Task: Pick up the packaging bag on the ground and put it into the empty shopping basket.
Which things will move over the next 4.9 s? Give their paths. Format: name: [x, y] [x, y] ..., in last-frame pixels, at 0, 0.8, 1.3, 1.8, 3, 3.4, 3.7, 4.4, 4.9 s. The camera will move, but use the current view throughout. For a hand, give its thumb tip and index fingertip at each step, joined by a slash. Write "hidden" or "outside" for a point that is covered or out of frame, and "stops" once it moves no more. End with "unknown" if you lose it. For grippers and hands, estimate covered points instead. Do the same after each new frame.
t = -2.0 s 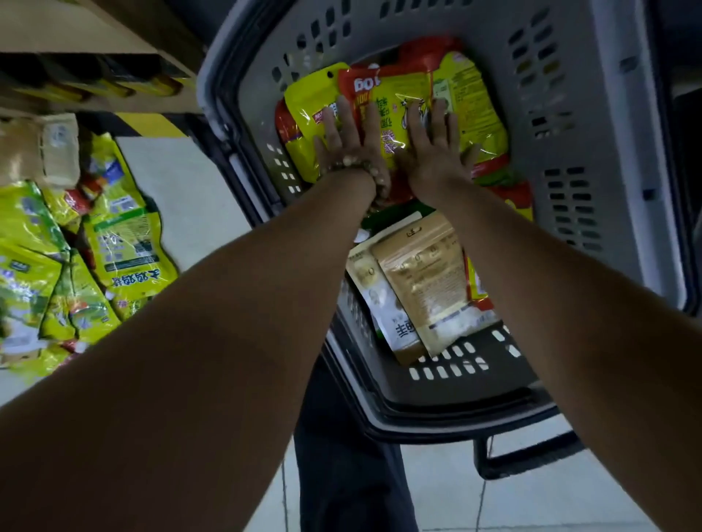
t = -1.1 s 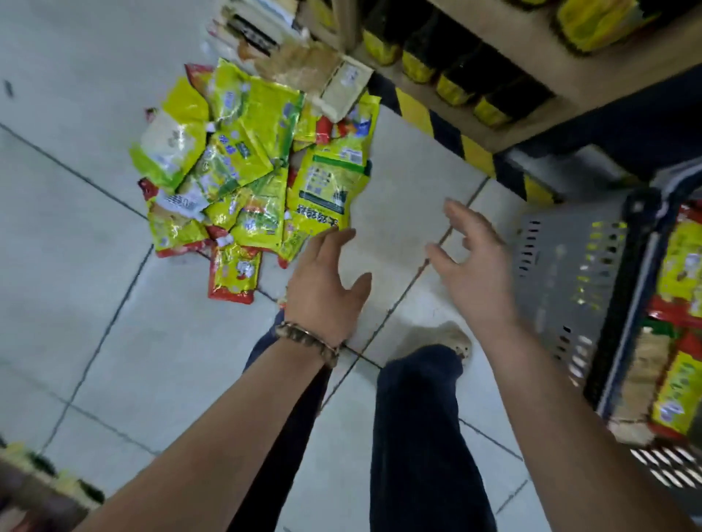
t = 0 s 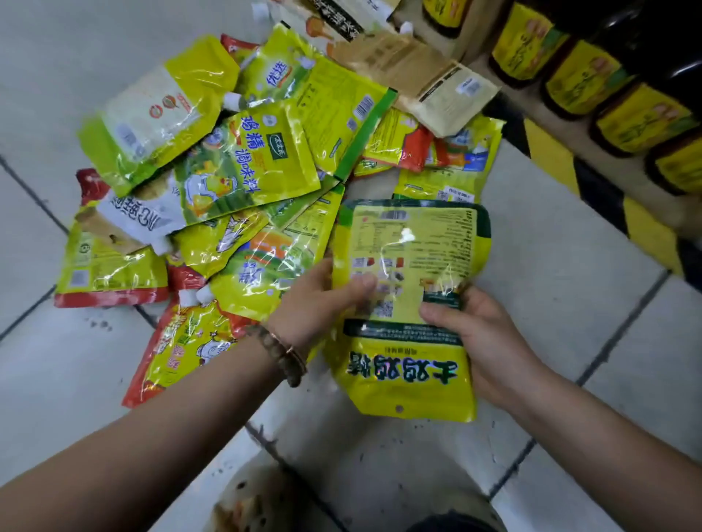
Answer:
yellow spout pouch with dark green bands: [408, 307] [188, 291] [316, 261] hidden outside hidden hidden hidden hidden
yellow-green pouch with blue and orange label: [274, 258] [288, 253] [551, 268] hidden hidden hidden hidden hidden hidden
left hand: [389, 284]/[364, 271] [150, 280]/[131, 278] [273, 213]/[231, 199] unknown
right hand: [416, 313]/[413, 287] [276, 233]/[304, 234] [569, 263]/[611, 215] unknown

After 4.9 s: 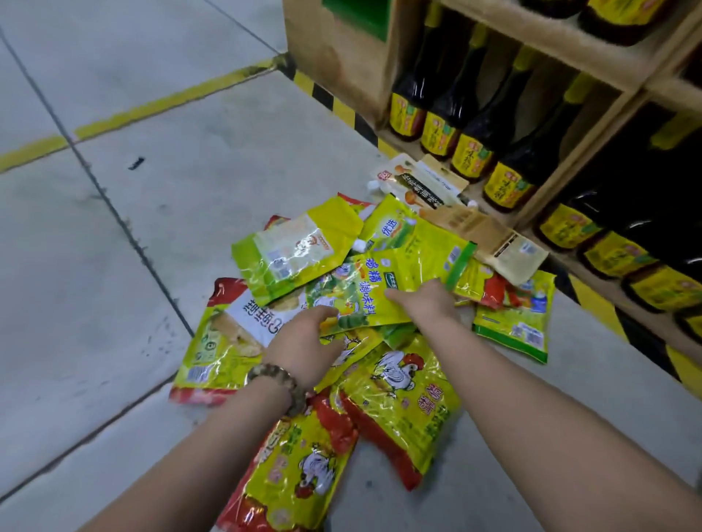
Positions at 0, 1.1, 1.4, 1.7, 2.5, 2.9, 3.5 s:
yellow-green bag with cartoon chick: [356, 291] [270, 342] [252, 344] [239, 344] [296, 331] [332, 310] [338, 308]
yellow spout pouch with pale back panel: [298, 248] [291, 239] [291, 239] [288, 225] [352, 306] [385, 349] [366, 381]
yellow bag with green edge and white badge: [422, 247] [422, 247] [422, 247] [422, 247] [422, 247] [401, 246] [418, 267]
left hand: [344, 334]/[338, 303] [287, 363]/[282, 367] [277, 346]/[261, 358] [257, 356]/[251, 355] [302, 340]/[314, 338] [341, 332]/[342, 326] [342, 307]/[338, 315]
right hand: [386, 287]/[418, 291] [316, 258]/[297, 240] [322, 259]/[303, 242] [336, 200]/[339, 202] [371, 299]/[363, 301] [416, 238]/[415, 236] [416, 254]/[438, 230]

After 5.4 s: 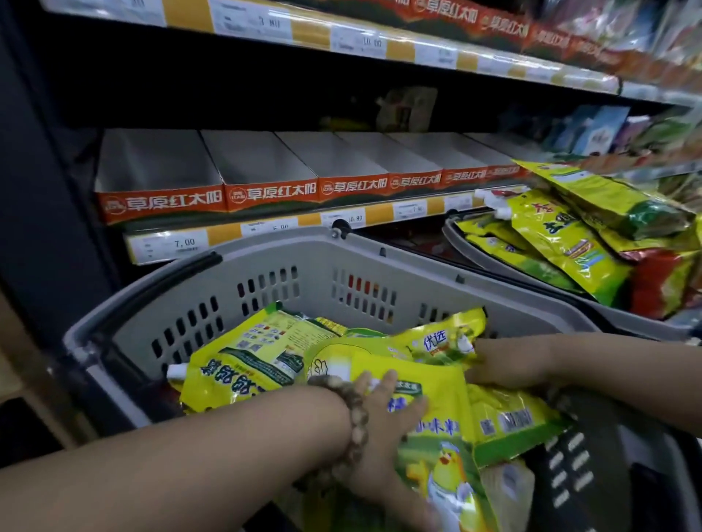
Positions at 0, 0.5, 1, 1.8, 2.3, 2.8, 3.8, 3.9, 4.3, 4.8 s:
yellow-green bag with cartoon chick: hidden [449, 471] [434, 447] stops

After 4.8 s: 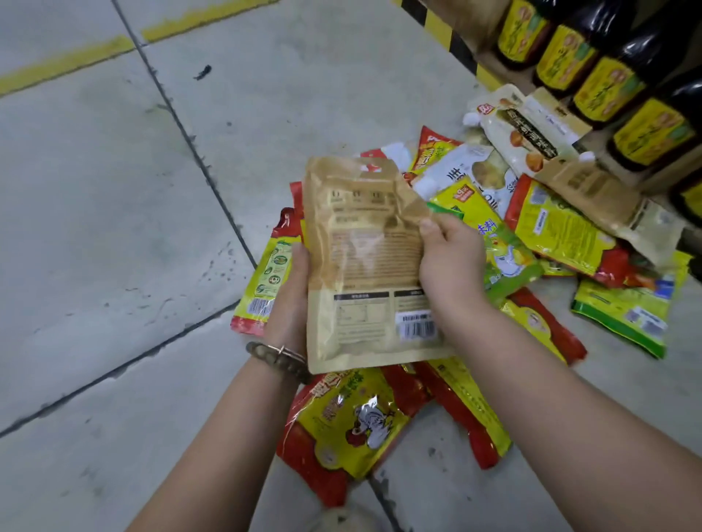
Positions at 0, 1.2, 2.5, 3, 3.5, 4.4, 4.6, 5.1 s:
small red and yellow rooster bag: [294, 214] [411, 188] hidden hidden hidden hidden hidden hidden
white and tan mushroom seasoning pouch: [367, 263] [453, 258] hidden hidden hidden hidden hidden hidden
white and tan mushroom seasoning pouch: [614, 203] [614, 203] [614, 203] [614, 203] [614, 203] [614, 203] [614, 203] [579, 205]
left hand: [309, 239]/[352, 254] [431, 258]/[440, 248] unknown
right hand: [424, 219]/[409, 230] [654, 265]/[668, 245] unknown

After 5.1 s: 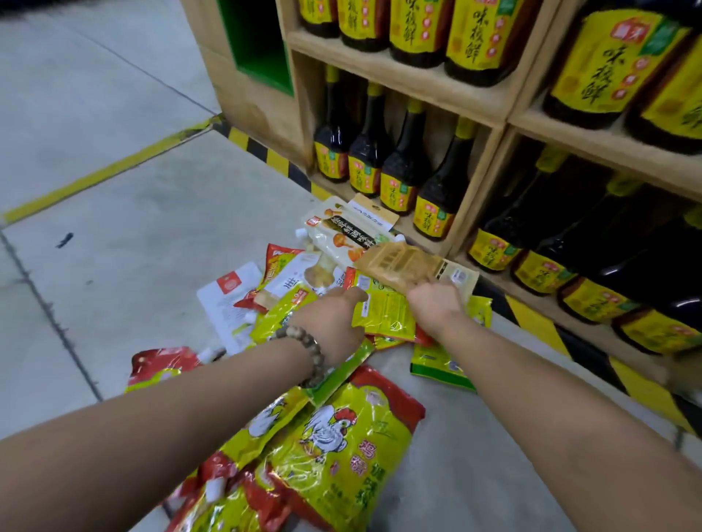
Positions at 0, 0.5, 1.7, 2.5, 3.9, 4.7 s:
white and tan mushroom seasoning pouch: [417, 272] [407, 266] [299, 390] [293, 297] hidden [341, 441]
small red and yellow rooster bag: [384, 310] [384, 310] [386, 302] [319, 362] [274, 337] [304, 334]
small red and yellow rooster bag: hidden hidden hidden [403, 318] [328, 354] [354, 353]
small yellow-green seasoning packet: [444, 353] [444, 353] [444, 353] [444, 353] [444, 353] [450, 336]
left hand: [362, 321]/[365, 286] [352, 337]/[307, 290] [295, 377]/[297, 371] [321, 360]/[315, 357] [306, 361]/[310, 363] [343, 353]/[339, 352]
right hand: [420, 295]/[411, 280] [457, 274]/[447, 275] [409, 326]/[393, 307] [356, 338]/[358, 319] [349, 337]/[350, 343] [454, 343]/[491, 348]

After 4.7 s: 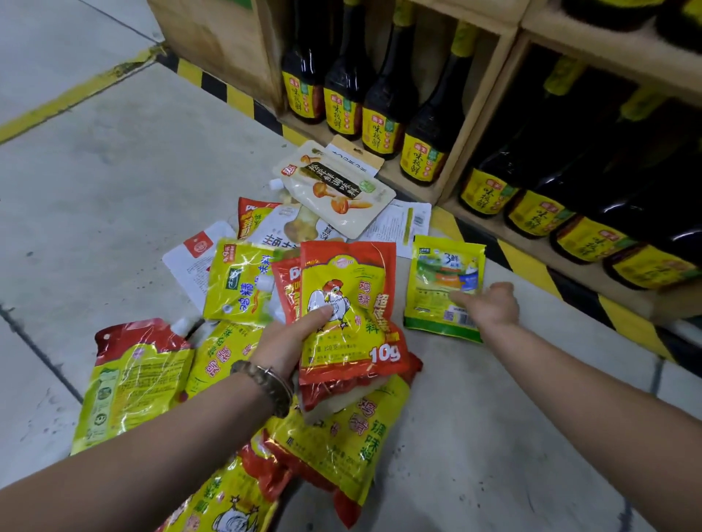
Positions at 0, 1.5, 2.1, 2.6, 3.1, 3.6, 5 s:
white and tan mushroom seasoning pouch: [340, 400] hidden outside outside outside hidden hidden
small red and yellow rooster bag: [291, 294] hidden outside outside outside hidden hidden
large red and yellow rooster bag: [346, 437] [346, 437] [346, 437] [346, 437] [346, 437] [346, 437] outside

